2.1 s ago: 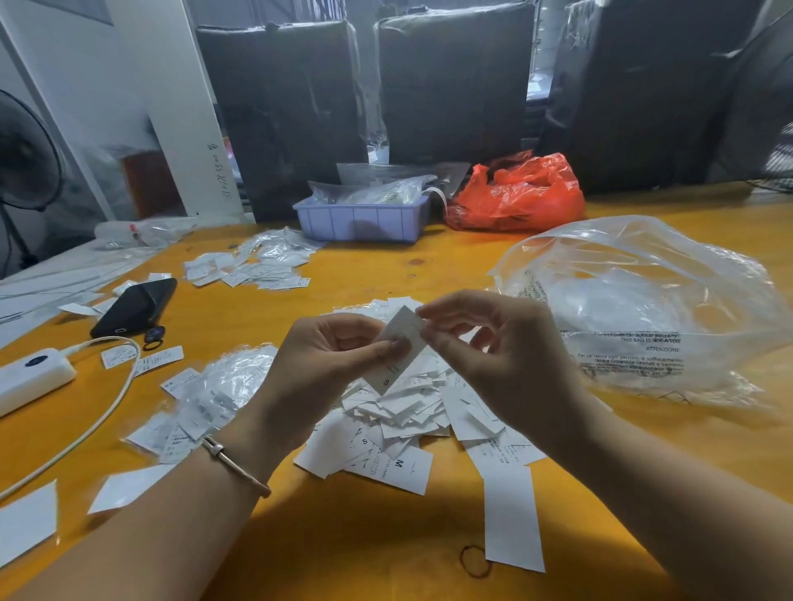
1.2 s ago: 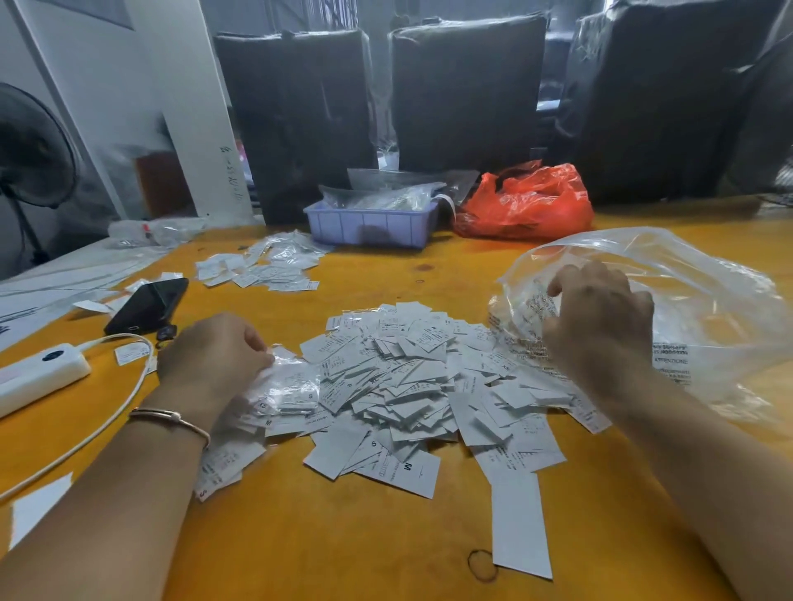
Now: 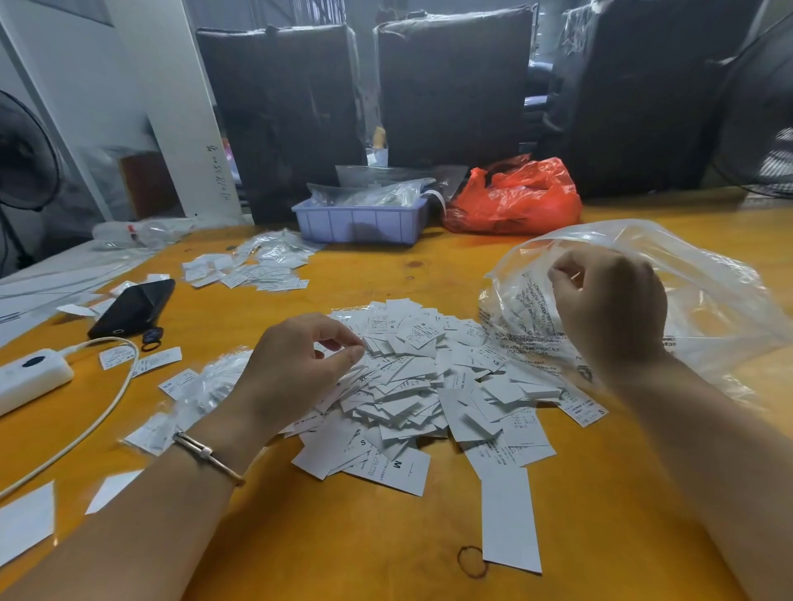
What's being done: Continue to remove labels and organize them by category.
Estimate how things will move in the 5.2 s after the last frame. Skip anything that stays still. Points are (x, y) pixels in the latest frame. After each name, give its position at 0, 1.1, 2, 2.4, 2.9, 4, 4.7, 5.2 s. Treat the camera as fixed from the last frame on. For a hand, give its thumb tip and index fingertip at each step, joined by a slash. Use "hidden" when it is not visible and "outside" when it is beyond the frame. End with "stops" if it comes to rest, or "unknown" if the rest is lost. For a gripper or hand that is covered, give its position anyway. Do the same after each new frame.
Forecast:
small clear plastic sleeve: hidden (399, 326) (393, 336) (384, 327) (392, 334) (411, 343) (408, 332) (414, 333)
white printed label: hidden hidden hidden hidden hidden (462, 289) (442, 310) (452, 295)
left hand: (362, 345)/(366, 344) (380, 335)/(391, 345) (389, 350)/(391, 351) (377, 345)/(375, 351) (397, 356)/(386, 354) (411, 364)/(410, 363) (408, 357)/(410, 355) (408, 357)/(410, 353)
right hand: (566, 268)/(562, 273) (585, 265)/(562, 260) (491, 330)/(464, 316) (479, 392)/(495, 368) (497, 376)/(514, 370) (459, 287)/(494, 283) (446, 307)/(471, 306) (457, 287)/(482, 288)

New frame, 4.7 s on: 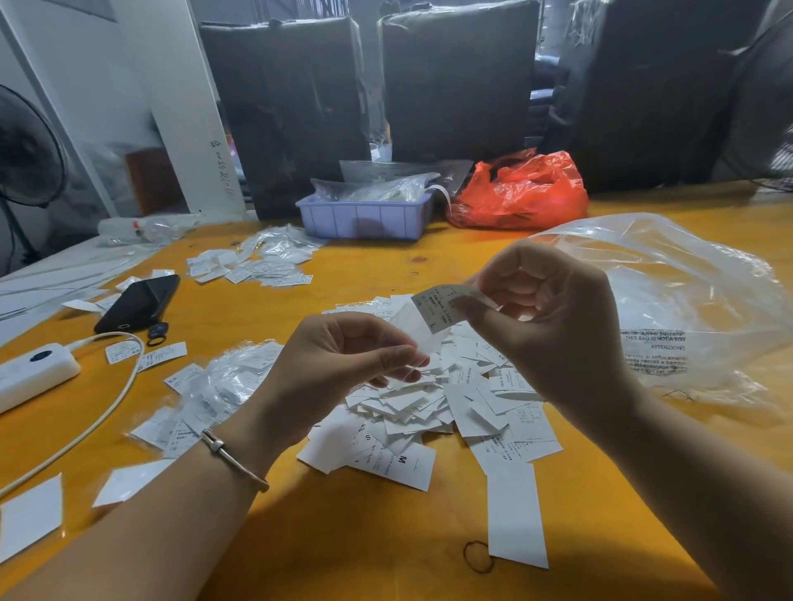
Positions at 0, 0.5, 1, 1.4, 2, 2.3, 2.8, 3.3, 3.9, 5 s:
small clear plastic sleeve: (414, 327) (419, 328) (411, 330) (415, 321) (400, 327) (402, 345) (413, 331) (416, 337) (417, 328) (405, 347)
white printed label: (449, 305) (459, 289) (435, 321) (466, 296) (427, 367) (434, 372) (456, 295) (441, 314) (420, 321) (405, 350)
left hand: (413, 352)/(415, 350) (413, 352)/(415, 348) (410, 349)/(412, 344) (406, 339)/(411, 339) (403, 341)/(415, 329) (425, 352)/(430, 327) (414, 346)/(413, 328) (413, 353)/(412, 337) (410, 343)/(415, 336) (406, 327)/(409, 331)
right hand: (453, 302)/(478, 300) (464, 281)/(489, 282) (442, 320)/(462, 317) (473, 290)/(458, 259) (429, 342)/(420, 327) (434, 340)/(427, 343) (460, 290)/(465, 236) (446, 305)/(439, 268) (448, 301)/(438, 271) (425, 332)/(429, 337)

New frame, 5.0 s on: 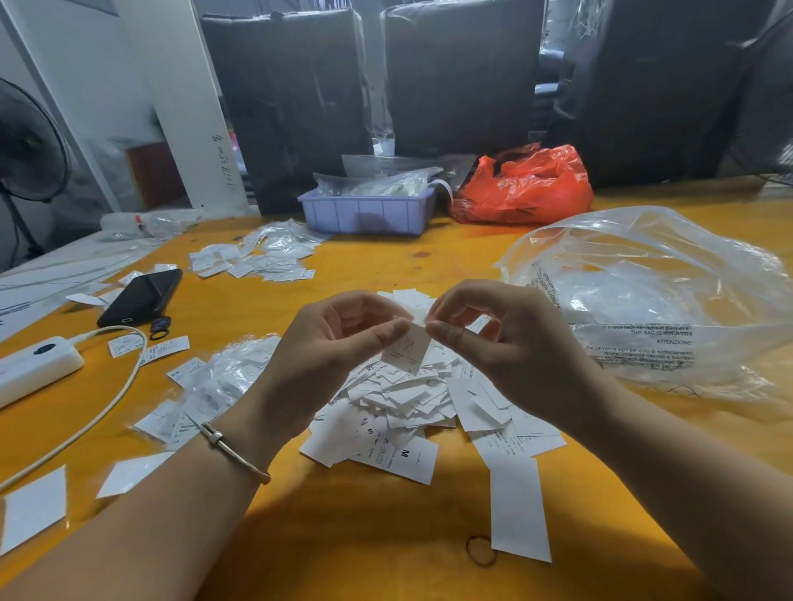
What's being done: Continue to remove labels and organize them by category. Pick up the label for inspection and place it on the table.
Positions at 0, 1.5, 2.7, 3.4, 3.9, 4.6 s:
small clear plastic sleeve: hidden hidden (424, 352) (363, 305) (358, 305) (374, 327)
white printed size M label: hidden hidden (477, 406) (477, 404) (477, 402) (456, 332)
left hand: (409, 320)/(412, 325) (363, 339)/(367, 339) (416, 362)/(417, 355) (381, 315)/(372, 317) (380, 333)/(385, 309) (391, 352)/(397, 317)
right hand: (427, 325)/(432, 331) (584, 310)/(583, 304) (445, 343)/(437, 329) (420, 381)/(414, 340) (460, 431)/(453, 387) (458, 318)/(473, 329)

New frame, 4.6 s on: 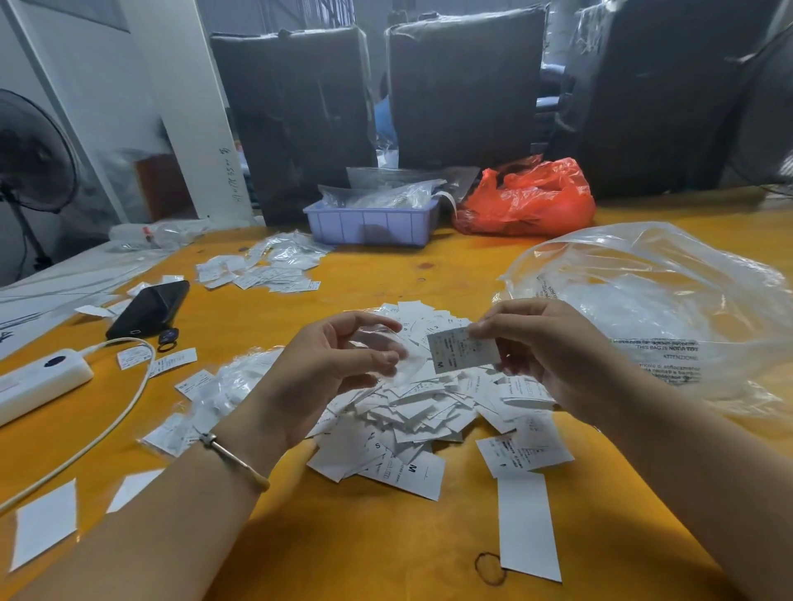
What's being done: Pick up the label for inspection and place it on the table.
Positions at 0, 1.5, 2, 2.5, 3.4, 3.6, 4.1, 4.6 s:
small clear plastic sleeve: (382, 342) (387, 353) (393, 343) (395, 342) (411, 335) (414, 338) (425, 350) (422, 346)
white printed size M label: (463, 348) (441, 311) (443, 292) (451, 292) (434, 300) (439, 312) (466, 256) (462, 260)
left hand: (399, 367)/(404, 332) (417, 382)/(409, 332) (418, 374)/(409, 323) (414, 372)/(408, 325) (423, 360)/(414, 310) (429, 367)/(421, 310) (414, 355)/(416, 349) (408, 342)/(415, 335)
right hand: (465, 333)/(480, 344) (464, 329)/(457, 308) (474, 305)/(459, 290) (478, 305)/(467, 281) (440, 335)/(432, 322) (431, 343)/(428, 350) (481, 288)/(472, 267) (494, 281)/(494, 220)

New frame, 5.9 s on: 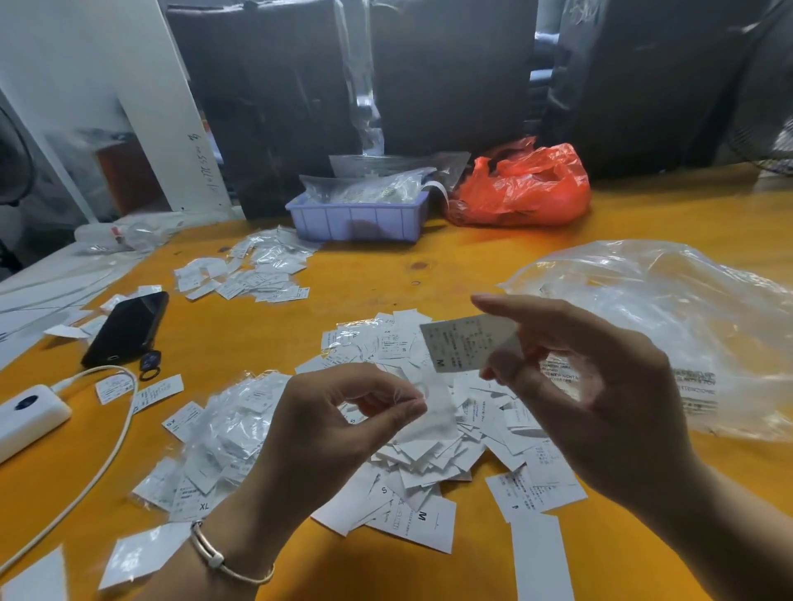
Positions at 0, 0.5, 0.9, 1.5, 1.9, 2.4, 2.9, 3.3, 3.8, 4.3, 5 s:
small clear plastic sleeve: (428, 403) (440, 420) (441, 425) (420, 407) (433, 418) (429, 418) (424, 424) (417, 438) (425, 434) (404, 423) hidden
white printed size M label: (470, 343) (446, 372) (450, 386) (457, 380) (446, 412) (434, 415) (424, 424) (417, 442) (425, 439) (404, 426) hidden
left hand: (421, 408)/(422, 392) (432, 424)/(436, 411) (431, 429)/(434, 415) (414, 407)/(420, 416) (427, 418)/(432, 423) (437, 423)/(436, 425) (428, 416)/(434, 413) (434, 412)/(435, 405) (413, 394)/(425, 387) (403, 391)/(406, 394) (290, 385)/(280, 363)
right hand: (492, 349)/(483, 299) (477, 359)/(474, 335) (477, 366)/(477, 356) (480, 370)/(487, 363) (466, 397)/(469, 397) (455, 387)/(446, 369) (452, 387)/(438, 358) (433, 411)/(416, 402) (451, 399)/(432, 364) (451, 395)/(439, 357) (521, 355)/(512, 345)

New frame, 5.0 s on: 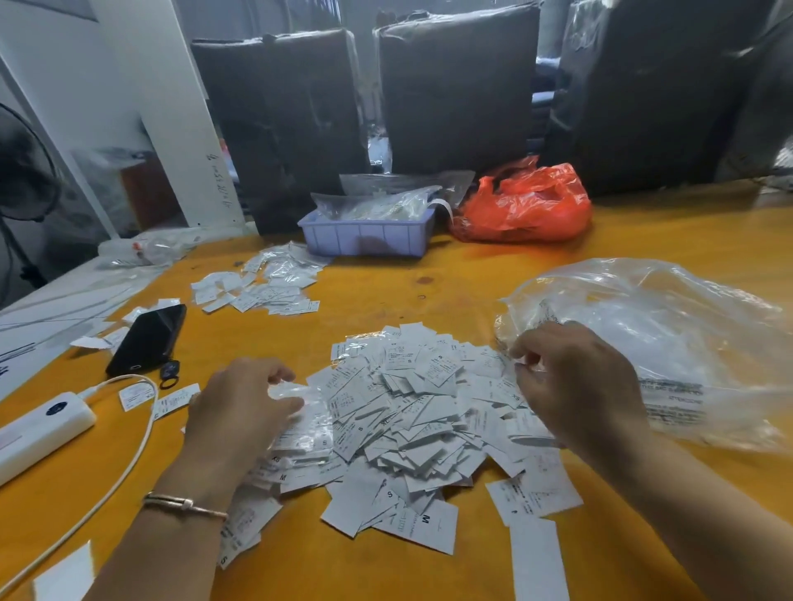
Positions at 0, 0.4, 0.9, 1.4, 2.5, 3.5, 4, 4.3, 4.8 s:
small clear plastic sleeve: hidden hidden hidden (503, 356) (437, 409) (406, 396) (411, 397) stops
left hand: (303, 394)/(294, 372) (394, 413)/(396, 400) (396, 420)/(401, 411) (413, 406)/(412, 396) (437, 425)/(429, 426) (415, 421)/(402, 414) (418, 426)/(415, 404) (423, 431)/(423, 410) (423, 431)/(423, 410)
right hand: (522, 367)/(513, 357) (600, 358)/(594, 349) (621, 353)/(610, 354) (521, 334)/(515, 324) (445, 413)/(450, 367) (500, 400)/(492, 367) (500, 392)/(480, 360) (492, 394)/(493, 373) (515, 376)/(547, 400)

